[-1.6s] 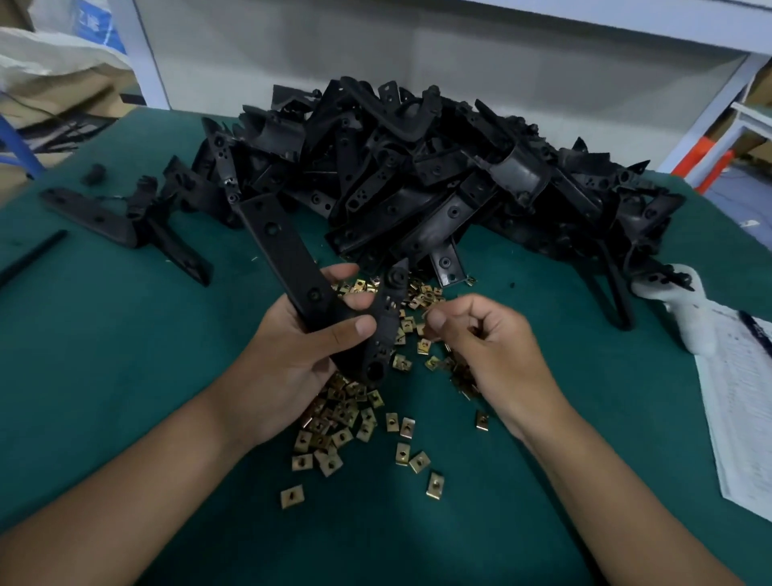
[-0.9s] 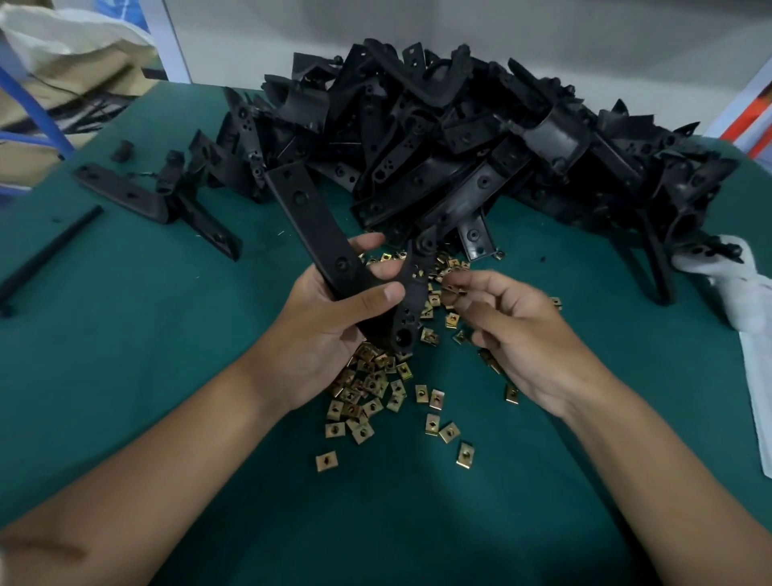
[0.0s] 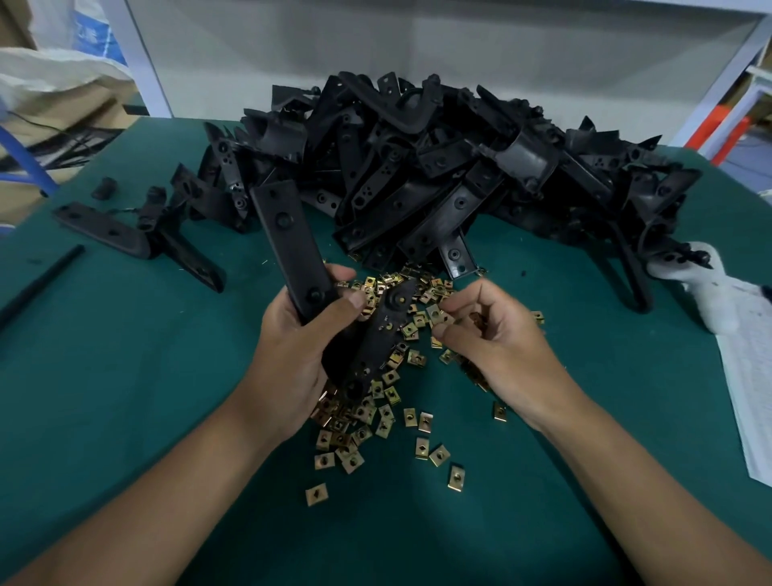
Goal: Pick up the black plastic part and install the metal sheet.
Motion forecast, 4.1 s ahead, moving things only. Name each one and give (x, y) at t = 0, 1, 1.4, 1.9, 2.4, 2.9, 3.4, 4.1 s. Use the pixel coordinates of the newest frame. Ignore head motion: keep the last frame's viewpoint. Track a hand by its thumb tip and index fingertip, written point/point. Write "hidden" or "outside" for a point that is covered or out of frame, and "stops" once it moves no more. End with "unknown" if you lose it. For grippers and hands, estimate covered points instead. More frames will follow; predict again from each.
black angled plastic part: (318, 302) (333, 301) (334, 305) (333, 304) (331, 302) (335, 304) (339, 307) (347, 323)
small brass metal clip: (439, 318) (434, 309) (425, 323) (422, 325) (420, 326) (420, 326) (424, 334) (426, 360)
left hand: (362, 301)/(357, 279) (387, 322)/(364, 284) (390, 319)/(366, 282) (391, 321)/(367, 282) (390, 321)/(366, 283) (392, 322)/(372, 284) (392, 325)/(375, 288) (399, 354)/(375, 321)
right hand: (429, 326)/(441, 317) (437, 310)/(426, 307) (431, 321)/(421, 320) (427, 322)/(419, 328) (426, 322)/(416, 327) (430, 324)/(423, 317) (434, 335)/(443, 306) (431, 360)/(475, 332)

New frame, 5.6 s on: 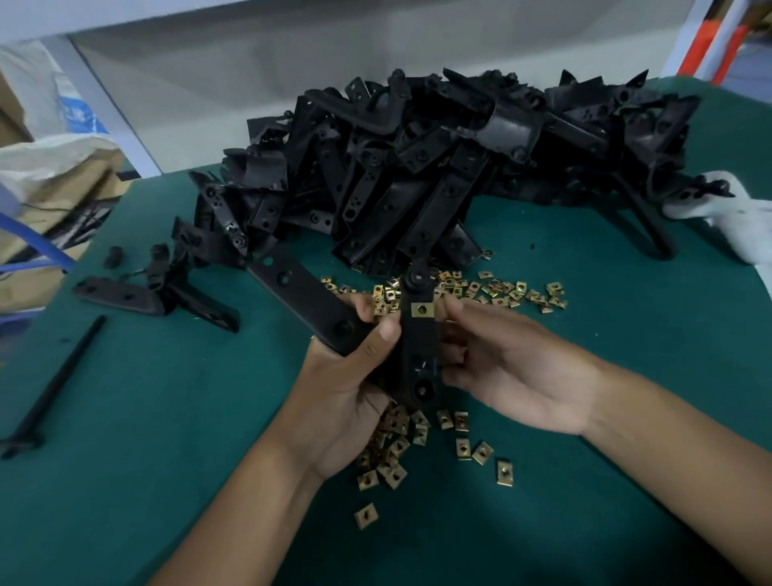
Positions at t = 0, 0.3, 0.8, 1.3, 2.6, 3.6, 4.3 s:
black angled plastic part: (347, 331) (335, 324) (336, 322) (335, 322) (337, 324) (364, 340) (343, 328)
small brass metal clip: (422, 311) (399, 287) (399, 287) (398, 286) (406, 289) (443, 325) (419, 280)
small brass metal clip: hidden hidden hidden (444, 311) (433, 327) (447, 383) (441, 325)
left hand: (401, 324)/(378, 321) (394, 346)/(364, 293) (392, 340)/(372, 281) (394, 345)/(376, 281) (404, 350)/(378, 283) (426, 375)/(414, 299) (407, 328)/(389, 302)
right hand: (439, 314)/(408, 331) (454, 330)/(414, 302) (454, 314)/(420, 306) (455, 327)/(434, 288) (442, 335)/(433, 330) (458, 385)/(453, 395) (450, 345)/(448, 336)

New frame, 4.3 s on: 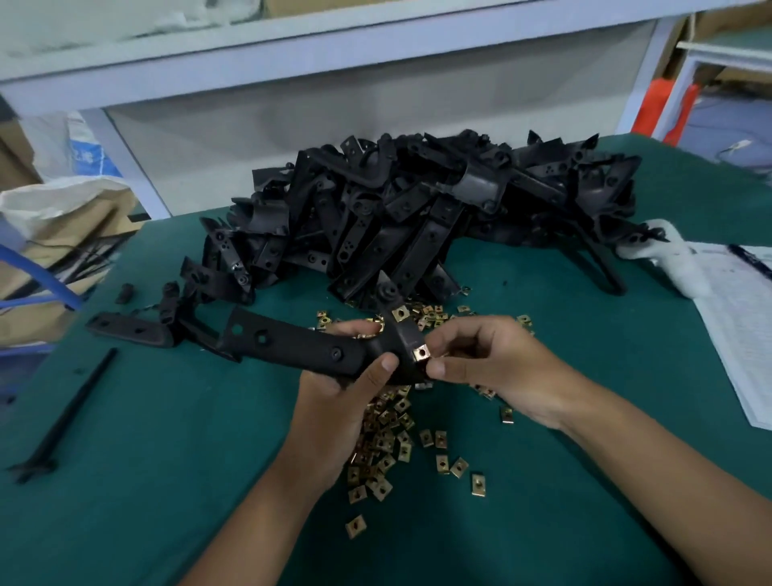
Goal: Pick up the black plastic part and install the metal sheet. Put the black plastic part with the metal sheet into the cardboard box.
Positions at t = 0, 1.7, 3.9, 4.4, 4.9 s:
small brass metal clip: hidden hidden (459, 293) (431, 376) (452, 301)
left hand: (392, 356)/(377, 333) (384, 268)/(356, 245) unknown
right hand: (428, 369)/(426, 361) (548, 354)/(533, 355) (454, 297)/(458, 305) (419, 361)/(418, 368) (446, 307)/(445, 321)

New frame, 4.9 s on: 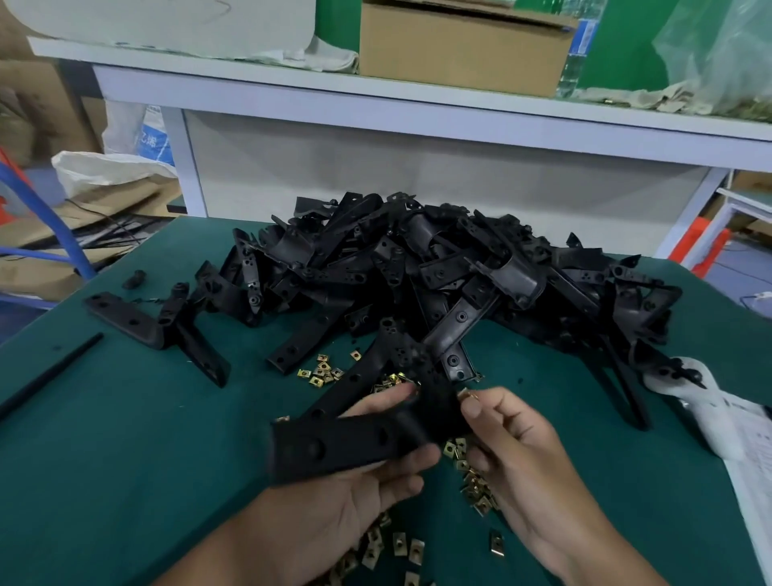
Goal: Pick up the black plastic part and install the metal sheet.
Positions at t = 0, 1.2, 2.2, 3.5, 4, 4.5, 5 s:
black angled plastic part: (384, 436) (342, 378) (368, 386) (341, 383) (344, 382) (350, 385) (340, 386)
small brass metal clip: (468, 396) (436, 422) (425, 450) (410, 431) (405, 436) stops
small brass metal clip: hidden hidden hidden (449, 429) (446, 419) (455, 415) (458, 412)
left hand: (398, 441)/(415, 400) (389, 402)/(415, 400) (407, 421)/(429, 419) (409, 429)/(418, 402) (401, 435)/(405, 405) (405, 443)/(413, 414) (402, 419)/(410, 408)
right hand: (460, 402)/(455, 415) (448, 435)/(440, 442) (430, 452)/(433, 474) (454, 456)/(428, 392) (450, 436)/(434, 415) (452, 421)/(446, 422) (459, 415)/(453, 403)

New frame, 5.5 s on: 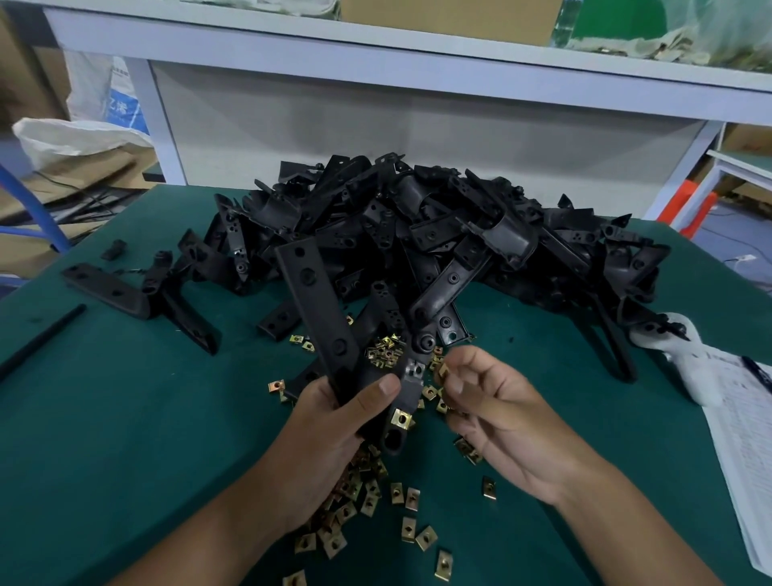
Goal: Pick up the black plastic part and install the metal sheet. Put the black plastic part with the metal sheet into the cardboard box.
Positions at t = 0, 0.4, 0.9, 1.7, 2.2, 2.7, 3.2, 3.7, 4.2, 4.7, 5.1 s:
black angled plastic part: (343, 353) (348, 356) (342, 351) (349, 356) (352, 356) (353, 359) (353, 368) (415, 411) outside hidden hidden
small brass metal clip: (401, 419) (404, 426) (399, 418) (401, 427) (400, 436) (407, 434) (427, 434) (502, 456) hidden hidden hidden
small brass metal clip: (443, 371) (436, 383) (432, 387) (433, 387) (433, 393) (431, 388) (435, 382) (492, 395) outside hidden hidden
left hand: (401, 369)/(413, 375) (403, 374)/(419, 371) (398, 369)/(416, 370) (405, 379)/(420, 376) (408, 390)/(418, 389) (406, 388)/(412, 394) (413, 390)/(417, 396) (376, 354)/(378, 348) outside outside (425, 334)/(412, 291)
right hand: (448, 387)/(445, 371) (439, 395)/(439, 383) (438, 399)/(437, 387) (433, 399)/(437, 385) (437, 406)/(432, 376) (432, 395)/(472, 392) (440, 390)/(450, 379) (506, 445)/(513, 454) outside unknown

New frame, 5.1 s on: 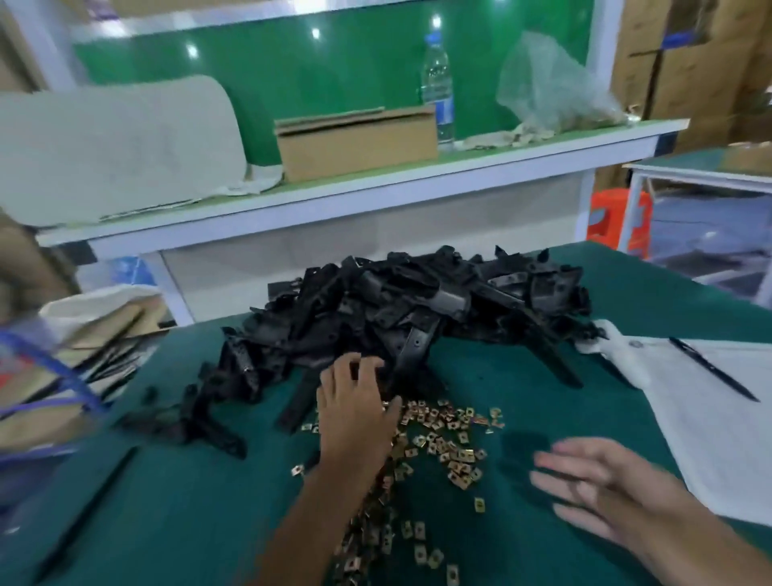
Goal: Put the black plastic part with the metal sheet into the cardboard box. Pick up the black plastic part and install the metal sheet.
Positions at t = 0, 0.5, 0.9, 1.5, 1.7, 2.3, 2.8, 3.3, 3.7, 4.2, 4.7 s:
black angled plastic part: hidden (279, 369) (341, 454) (333, 458) (365, 477) (364, 497) (359, 501) (354, 505) (349, 500) (333, 477) (343, 486)
small brass metal clip: hidden (414, 405) (402, 409) (406, 404) (401, 409) (394, 423) (392, 422) (387, 422) (378, 427) (332, 407) (355, 414)
left hand: (399, 393)/(382, 363) (241, 356)/(258, 379) (306, 405)/(318, 384) (341, 416)/(356, 423) (379, 437)/(380, 414) (379, 445)/(382, 425) (376, 442)/(378, 423) (372, 438)/(369, 419) (364, 439)/(361, 416) (328, 418)/(327, 410) (347, 429)/(344, 415)

